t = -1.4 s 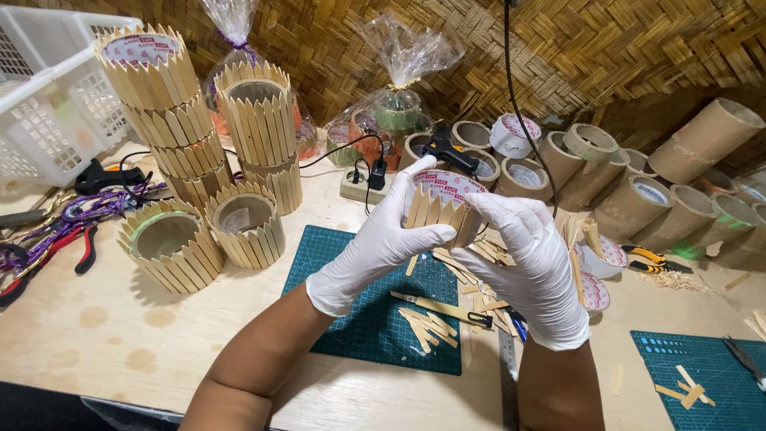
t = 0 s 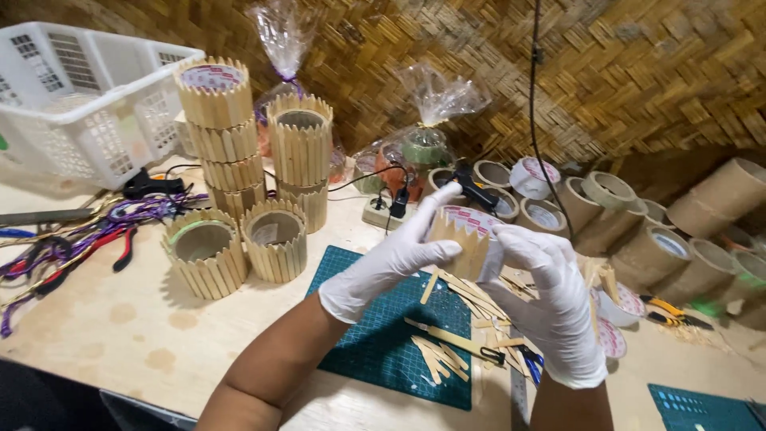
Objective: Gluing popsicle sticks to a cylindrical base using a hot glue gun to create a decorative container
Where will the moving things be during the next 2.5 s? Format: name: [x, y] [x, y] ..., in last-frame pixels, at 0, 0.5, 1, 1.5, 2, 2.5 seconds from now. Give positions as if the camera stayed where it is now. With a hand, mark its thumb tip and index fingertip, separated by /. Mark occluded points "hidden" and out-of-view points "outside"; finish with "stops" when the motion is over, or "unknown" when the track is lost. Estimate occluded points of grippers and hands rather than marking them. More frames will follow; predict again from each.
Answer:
left hand: [455, 248]/[459, 188] [471, 268]/[454, 180] [473, 267]/[454, 179] [473, 265]/[455, 180] [466, 264]/[448, 181] [472, 270]/[455, 180]
right hand: [482, 271]/[501, 236] [475, 269]/[477, 246] [475, 273]/[476, 248] [471, 273]/[489, 234] [466, 282]/[490, 232] [473, 279]/[492, 230]

